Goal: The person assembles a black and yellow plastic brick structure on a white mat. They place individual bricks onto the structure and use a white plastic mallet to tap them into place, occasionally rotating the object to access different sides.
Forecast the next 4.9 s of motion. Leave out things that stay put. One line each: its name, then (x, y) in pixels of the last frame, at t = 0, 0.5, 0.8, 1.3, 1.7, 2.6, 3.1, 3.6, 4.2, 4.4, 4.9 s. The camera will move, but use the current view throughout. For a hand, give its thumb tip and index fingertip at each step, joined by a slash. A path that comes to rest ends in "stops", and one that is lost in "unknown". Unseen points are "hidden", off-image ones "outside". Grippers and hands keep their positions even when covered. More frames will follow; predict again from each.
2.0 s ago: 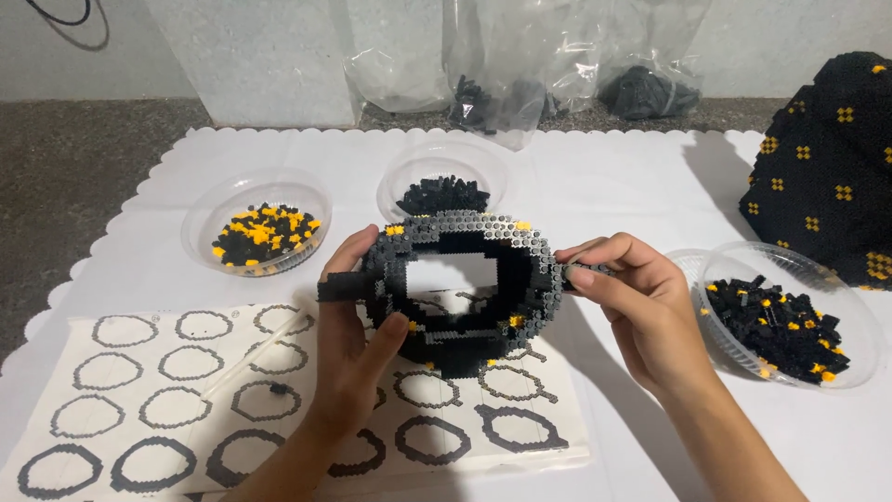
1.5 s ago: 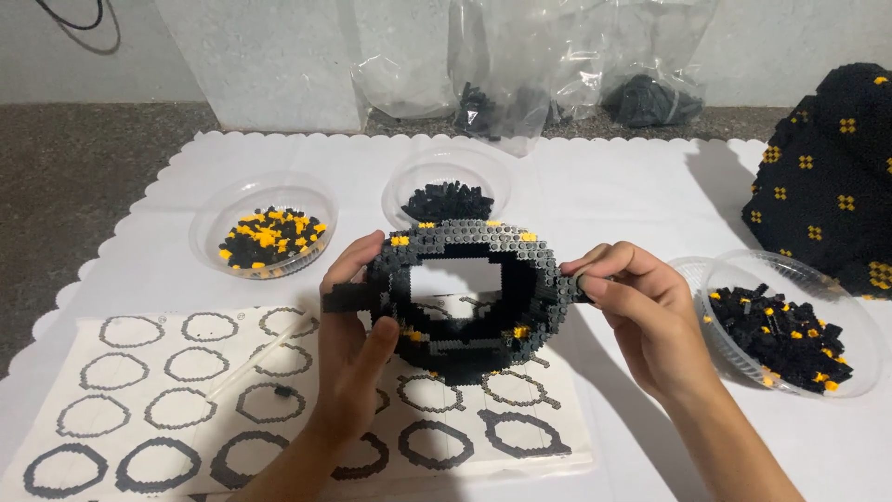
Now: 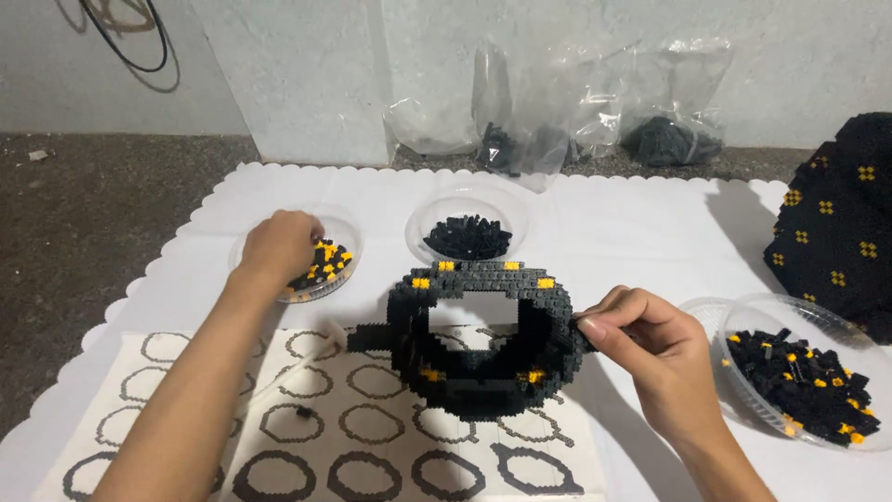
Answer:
small black brick: hidden hidden hidden hidden (507, 245) hidden hidden hidden (562, 326) (569, 329) hidden
left hand: (291, 243)/(320, 235) (290, 263)/(307, 269) (301, 260)/(307, 259) (323, 237)/(330, 230) (489, 249)/(495, 236) (561, 334)/(571, 336) (560, 327)/(572, 334) (561, 334)/(573, 338) (559, 335)/(559, 328) (562, 336)/(563, 347) (554, 342)/(560, 350)
right hand: (587, 326)/(595, 337) (587, 327)/(597, 337) (587, 330)/(597, 341) (589, 332)/(600, 341) (594, 324)/(602, 338) (599, 325)/(602, 338) (597, 325)/(600, 337) (594, 333)/(596, 340) (597, 337)/(598, 341) stops

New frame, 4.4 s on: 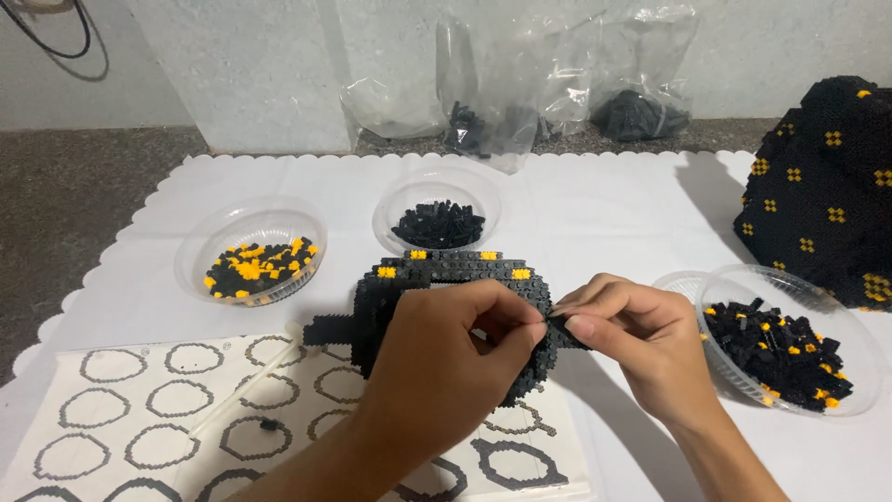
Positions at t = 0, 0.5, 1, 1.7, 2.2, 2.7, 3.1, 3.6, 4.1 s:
white plastic mallet: (251, 379) (251, 379) (251, 379) (218, 333) (476, 366) (508, 353) (522, 352) (513, 342) (514, 372)
left hand: (537, 327)/(539, 339) (529, 334)/(536, 342) (267, 336)/(266, 324) (211, 358)/(243, 337) (455, 394)/(467, 380) (484, 378)/(493, 349) (497, 382)/(503, 356) (499, 378)/(500, 358) (494, 398)/(489, 389)

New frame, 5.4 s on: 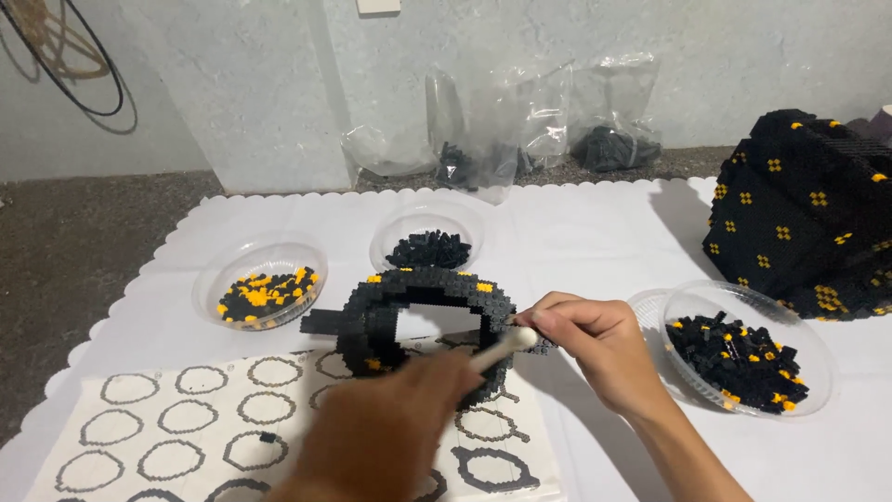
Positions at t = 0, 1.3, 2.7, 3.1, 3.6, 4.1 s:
white plastic mallet: (486, 358) (224, 405) stops
left hand: (442, 393)/(461, 368) (377, 389)/(354, 293) (372, 380)/(353, 301) (357, 363)/(351, 299) (343, 343)/(348, 291) (335, 338)/(346, 298)
right hand: (539, 315)/(522, 330) (570, 294)/(532, 295) (561, 302)/(531, 293) (557, 302)/(532, 290) (557, 294)/(529, 283) (568, 289)/(542, 285)

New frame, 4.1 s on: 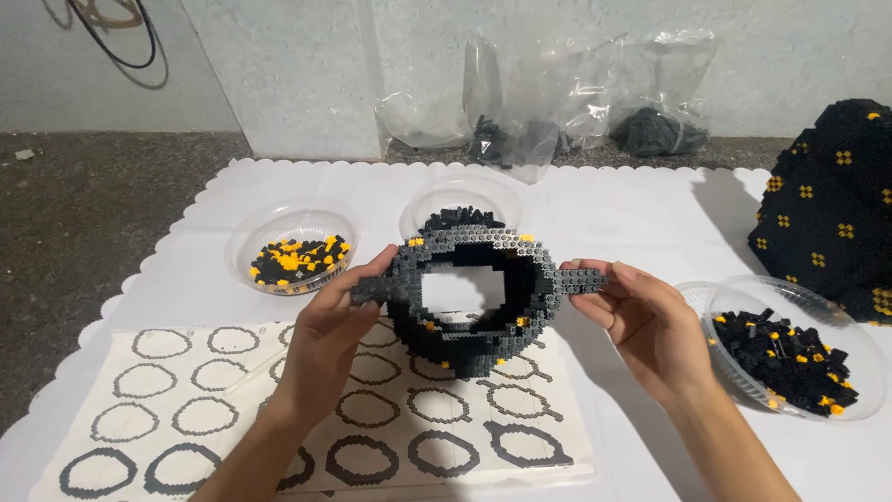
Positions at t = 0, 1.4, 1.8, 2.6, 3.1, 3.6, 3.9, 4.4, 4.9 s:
left hand: (379, 307)/(389, 266) (376, 318)/(385, 276) (376, 319)/(384, 281) (359, 305)/(383, 287) (345, 294)/(383, 290) (344, 296)/(384, 290) (344, 295)/(384, 289) (348, 295)/(387, 281) (347, 293)/(389, 283)
right hand: (620, 272)/(589, 267) (592, 294)/(581, 280) (594, 297)/(580, 288) (587, 298)/(576, 276) stops

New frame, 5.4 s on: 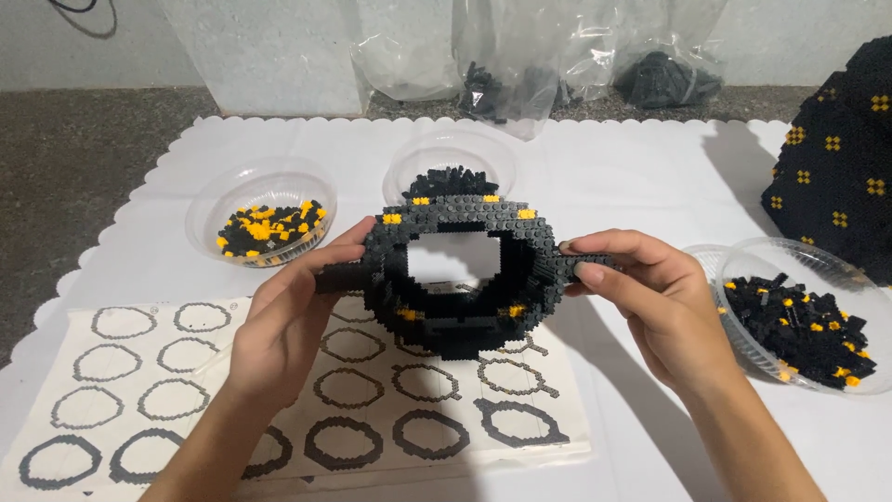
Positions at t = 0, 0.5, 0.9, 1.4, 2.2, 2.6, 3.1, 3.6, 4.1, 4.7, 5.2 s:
left hand: (309, 270)/(359, 257) (251, 204)/(261, 191) (250, 216)/(284, 213) (259, 218)/(289, 222) (258, 133)/(266, 119) (543, 254)/(580, 251) (538, 258)/(580, 260) (549, 252)/(571, 255) (554, 236)/(566, 235) (549, 244)/(569, 245) (544, 241)/(574, 245)

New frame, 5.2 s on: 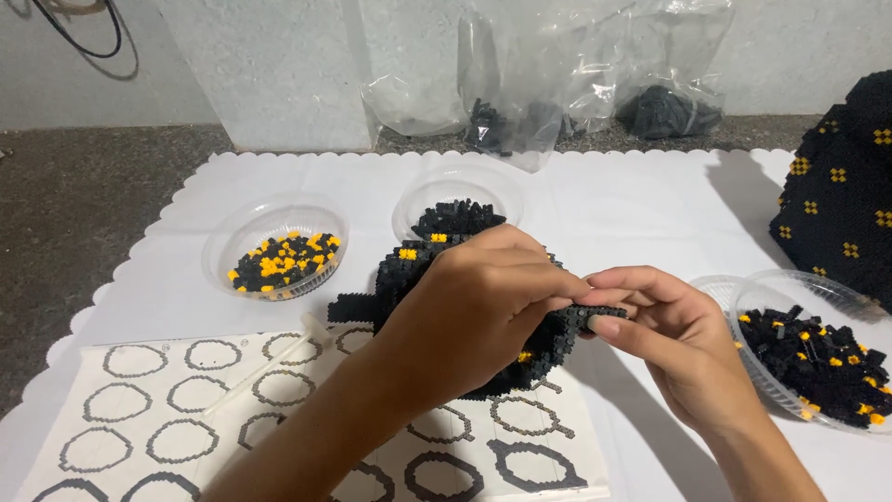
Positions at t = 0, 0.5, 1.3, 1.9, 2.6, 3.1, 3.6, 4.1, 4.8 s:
white plastic mallet: (266, 365) (266, 365) (266, 365) (279, 383) (547, 392) (541, 366) (551, 364) (561, 376) (561, 367)
left hand: (557, 290)/(588, 297) (553, 292)/(598, 288) (278, 373)/(277, 353) (256, 396)/(267, 369) (495, 434)/(505, 407) (500, 400)/(498, 386) (503, 405)/(509, 388) (506, 408)/(510, 394) (508, 396)/(507, 379)

